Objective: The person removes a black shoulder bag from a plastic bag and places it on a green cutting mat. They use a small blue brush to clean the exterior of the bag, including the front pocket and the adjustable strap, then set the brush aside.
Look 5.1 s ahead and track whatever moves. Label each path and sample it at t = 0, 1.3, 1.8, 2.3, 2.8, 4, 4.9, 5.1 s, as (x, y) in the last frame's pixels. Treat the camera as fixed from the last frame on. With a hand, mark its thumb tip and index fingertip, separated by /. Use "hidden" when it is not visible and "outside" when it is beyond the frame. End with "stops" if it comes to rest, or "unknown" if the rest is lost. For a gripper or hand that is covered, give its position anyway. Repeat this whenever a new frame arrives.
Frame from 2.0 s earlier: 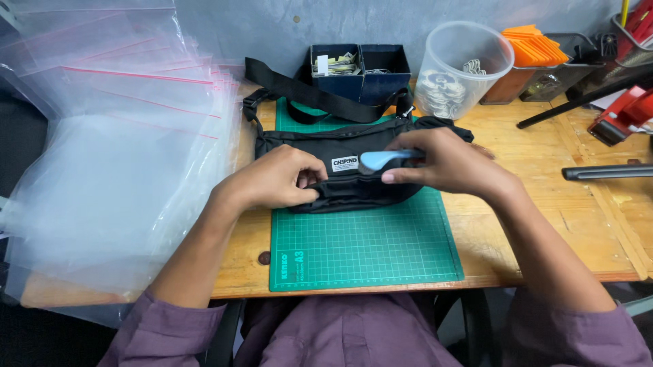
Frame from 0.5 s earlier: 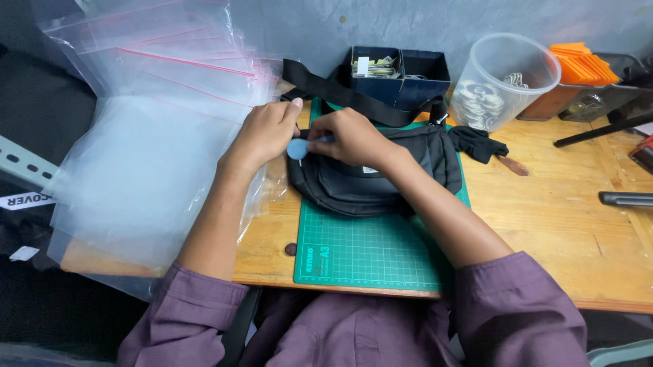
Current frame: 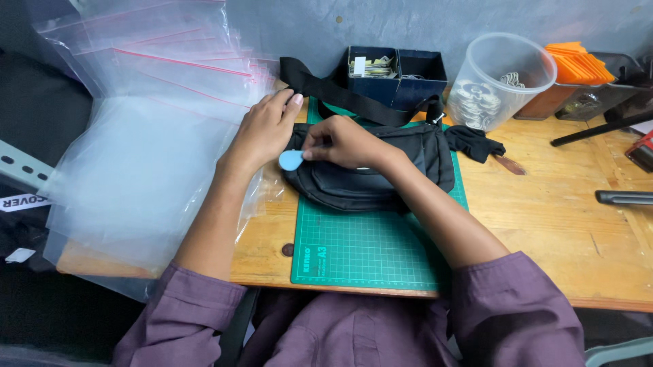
black shoulder bag: (367, 168) (370, 170) (369, 170) (377, 170) (372, 172) (381, 104) (371, 166) (395, 176)
small blue brush: (300, 157) (306, 116) (332, 129) (452, 122) (449, 132) (429, 128) (467, 100) (466, 121)
left hand: (300, 95)/(297, 94) (286, 129)/(290, 110) (287, 129)/(292, 109) (330, 158)/(333, 136) (383, 184)/(380, 161) (291, 91)/(353, 85) (315, 101)/(314, 89) (321, 138)/(312, 120)
right hand: (304, 156)/(307, 154) (315, 120)/(310, 117) (344, 130)/(339, 132) (459, 126)/(457, 121) (437, 147)/(453, 151) (412, 138)/(405, 122) (451, 134)/(463, 124) (457, 144)/(474, 136)

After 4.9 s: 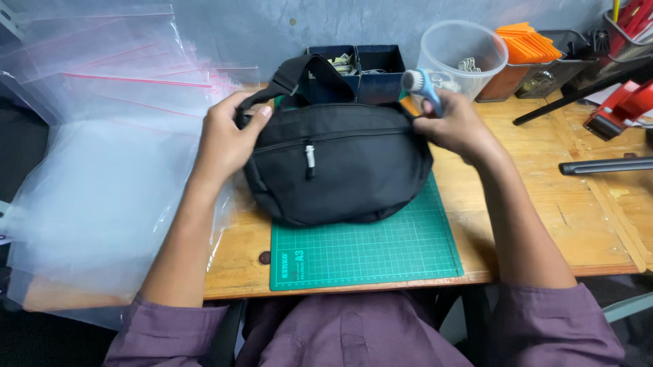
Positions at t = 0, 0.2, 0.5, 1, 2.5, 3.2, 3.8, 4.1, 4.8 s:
black shoulder bag: (339, 163) (365, 171) (364, 175) (364, 174) (365, 190) (362, 193) stops
small blue brush: (425, 89) (428, 109) (356, 164) (317, 140) (327, 143) (326, 152) (361, 152) (299, 179) (306, 188)
left hand: (272, 105)/(270, 93) (285, 141)/(275, 124) (286, 150)/(284, 135) (274, 151)/(280, 137) (291, 165)/(286, 132) (281, 162)/(281, 140) (274, 163)/(276, 139) stops
right hand: (415, 124)/(425, 112) (422, 132)/(438, 123) (363, 176)/(364, 172) (324, 139)/(325, 133) (333, 135)/(335, 146) (330, 147)/(333, 145) (365, 150)/(371, 148) (301, 177)/(305, 176) (309, 188)/(310, 184)

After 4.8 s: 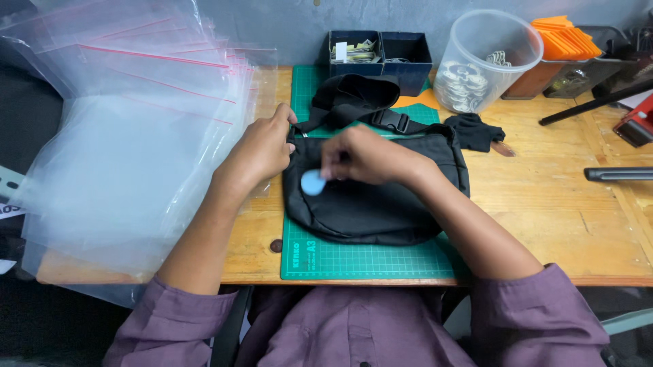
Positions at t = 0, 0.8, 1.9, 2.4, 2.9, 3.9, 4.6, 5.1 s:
small blue brush: (321, 178) (380, 142) (432, 148) (438, 207) (357, 166) (351, 123) (380, 94) (389, 102)
left hand: (288, 148)/(291, 125) (298, 144)/(296, 148) (367, 196)/(367, 148) (350, 165)/(349, 132) (334, 130)/(344, 112) (281, 138)/(278, 141) (334, 137)/(346, 126) (341, 118)/(339, 100)
right hand: (325, 178)/(326, 174) (382, 139)/(391, 135) (436, 146)/(439, 143) (444, 205)/(446, 206) (360, 164)/(366, 158) (357, 124)/(364, 124) (388, 98)/(383, 63) (382, 88)/(373, 80)

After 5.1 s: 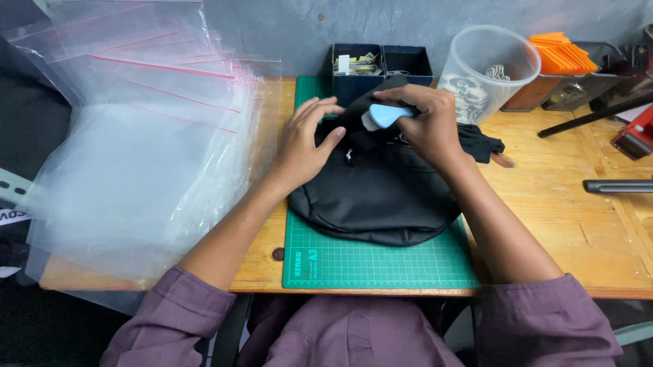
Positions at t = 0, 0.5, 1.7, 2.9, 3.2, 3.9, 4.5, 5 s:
small blue brush: (390, 114) (393, 110) (430, 93) (384, 127) (379, 96) (366, 130) (346, 147) (332, 148)
left hand: (342, 130)/(341, 112) (349, 130)/(344, 131) (322, 117)/(321, 102) (333, 113)/(333, 102) (323, 113)/(330, 107) (322, 118)/(327, 112) (306, 139)/(302, 130) (293, 126)/(292, 131)
right hand: (383, 100)/(374, 93) (393, 111)/(386, 99) (432, 96)/(431, 85) (387, 131)/(379, 118) (383, 106)/(377, 91) (373, 131)/(367, 123) (351, 147)/(345, 146) (337, 151)/(331, 147)

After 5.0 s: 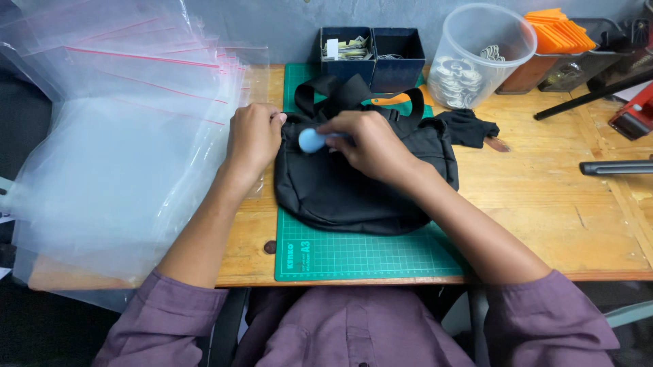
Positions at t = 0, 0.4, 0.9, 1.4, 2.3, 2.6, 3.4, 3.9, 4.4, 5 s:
black shoulder bag: (365, 177) (366, 178) (367, 180) (366, 180) (378, 172) (380, 170) (372, 170) (364, 173) (359, 176) (354, 176)
small blue brush: (322, 139) (327, 125) (335, 114) (349, 113) (435, 159) (404, 183) (405, 180) (473, 152) (451, 125) (468, 124)
left hand: (282, 116)/(282, 121) (287, 124)/(289, 120) (297, 130)/(302, 122) (298, 132)/(298, 126) (364, 197)/(356, 198) (366, 208)/(362, 201) (353, 187)/(349, 189) (341, 189)/(336, 192) (359, 214)/(362, 175) (329, 220)/(351, 179)
right hand: (328, 142)/(321, 137) (335, 124)/(335, 126) (345, 115)/(341, 117) (356, 113)/(353, 111) (447, 159)/(434, 152) (415, 183)/(406, 177) (414, 178)/(411, 181) (482, 156)/(475, 150) (455, 131)/(451, 122) (472, 131)/(473, 123)

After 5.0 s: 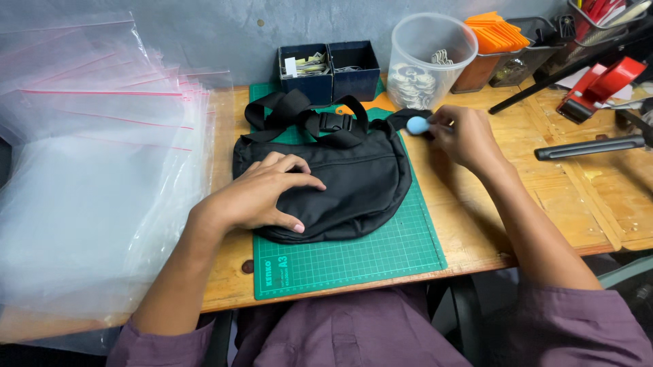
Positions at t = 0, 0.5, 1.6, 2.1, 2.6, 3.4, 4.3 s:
small blue brush: (428, 125) (408, 122) (405, 127) (422, 108) (402, 125) (340, 123) (243, 128)
left hand: (302, 233)/(321, 190) (303, 234)/(321, 191) (307, 229)/(320, 192) (308, 231)/(320, 194) (309, 230)/(321, 193) (255, 179)/(227, 184) (256, 179)/(237, 179)
right hand: (432, 131)/(432, 124) (415, 125)/(409, 117) (413, 126)/(408, 123) (431, 110)/(424, 102) (406, 126)/(401, 119) (346, 122)/(338, 115) (254, 124)/(244, 121)

